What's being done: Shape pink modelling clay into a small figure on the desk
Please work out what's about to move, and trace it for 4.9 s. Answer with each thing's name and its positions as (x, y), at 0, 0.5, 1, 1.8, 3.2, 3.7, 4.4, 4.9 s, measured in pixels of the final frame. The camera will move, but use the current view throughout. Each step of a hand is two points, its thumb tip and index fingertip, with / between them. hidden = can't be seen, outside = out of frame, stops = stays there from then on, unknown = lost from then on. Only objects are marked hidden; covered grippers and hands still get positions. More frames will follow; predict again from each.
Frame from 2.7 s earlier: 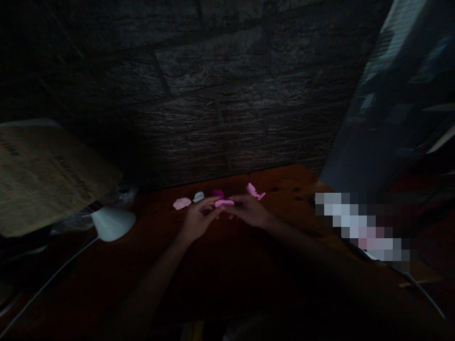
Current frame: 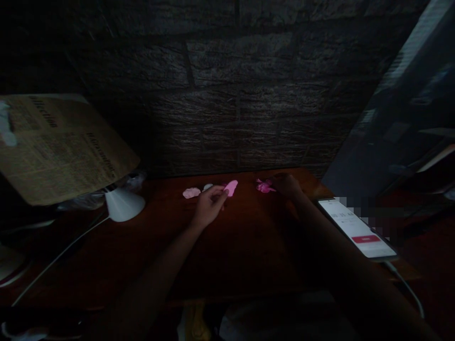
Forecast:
small pink clay figure: (264, 187) (265, 182) (265, 177) (266, 174) stops
left hand: (229, 192)/(228, 193) (230, 193)/(230, 195) (230, 194)/(230, 194) (230, 195)/(230, 195) (230, 192)/(230, 192) (236, 201)/(235, 200) (234, 199)/(234, 204) (238, 200)/(239, 206)

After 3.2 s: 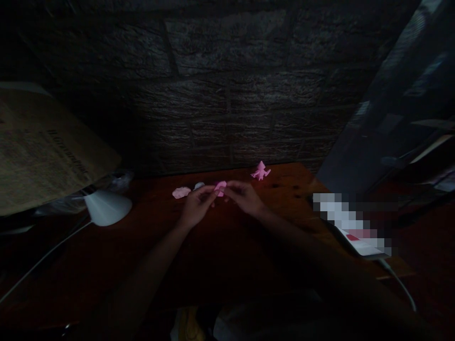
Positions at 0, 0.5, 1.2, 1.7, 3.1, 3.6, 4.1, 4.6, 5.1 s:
flattened piece of pink clay: (220, 189) (219, 193) (221, 192) (224, 194) (222, 190) (222, 192) (219, 193) (218, 193) (233, 207)
left hand: (220, 192)/(221, 192) (227, 201)/(226, 200) (225, 199)/(226, 204) (229, 200)/(230, 206) (222, 196)/(222, 202) (217, 190)/(216, 182) (222, 194)/(220, 195) (220, 192)/(217, 194) (237, 196)/(235, 189)
right hand: (219, 190)/(217, 191) (219, 194)/(217, 194) (219, 192)/(216, 186) (219, 190)/(216, 189) (218, 195)/(217, 195) (221, 192)/(221, 199) (218, 202)/(219, 207) (247, 185)/(254, 192) (268, 169)/(270, 160)

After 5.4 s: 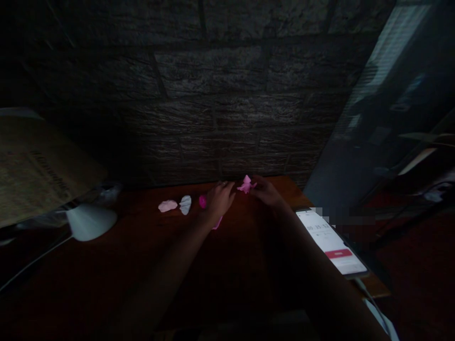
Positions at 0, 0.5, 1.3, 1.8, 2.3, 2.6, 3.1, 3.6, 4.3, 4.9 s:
flattened piece of pink clay: (218, 224) hidden hidden hidden (219, 220) (218, 214) (214, 197) (215, 195) (215, 197) (218, 194)
left hand: (233, 193)/(235, 184) (239, 191)/(241, 187) (240, 191)/(239, 193) (242, 193)/(239, 192) (222, 215)/(218, 208) (220, 218)/(222, 215) (214, 202)/(215, 202) (214, 199)/(215, 203) (210, 196)/(208, 210) (216, 200)/(213, 211)
right hand: (248, 191)/(247, 178) (245, 192)/(244, 186) (247, 190)/(246, 185) (246, 191)/(245, 185) (252, 188)/(252, 174) (237, 177)/(238, 180) (214, 196)/(215, 199) (215, 195)/(217, 200) (208, 200)/(210, 204) (215, 193)/(216, 196)

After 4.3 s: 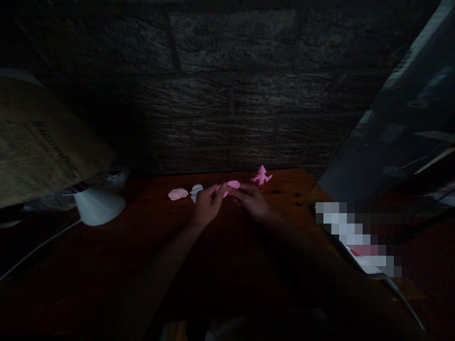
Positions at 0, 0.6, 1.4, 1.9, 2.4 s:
left hand: (226, 185)/(222, 200) (231, 189)/(227, 201) (233, 191)/(232, 201) (229, 184)/(227, 195) (229, 184)/(225, 196)
right hand: (224, 189)/(225, 193) (231, 182)/(230, 186) (231, 183)/(229, 186) (230, 184)/(230, 188) (227, 184)/(231, 196)

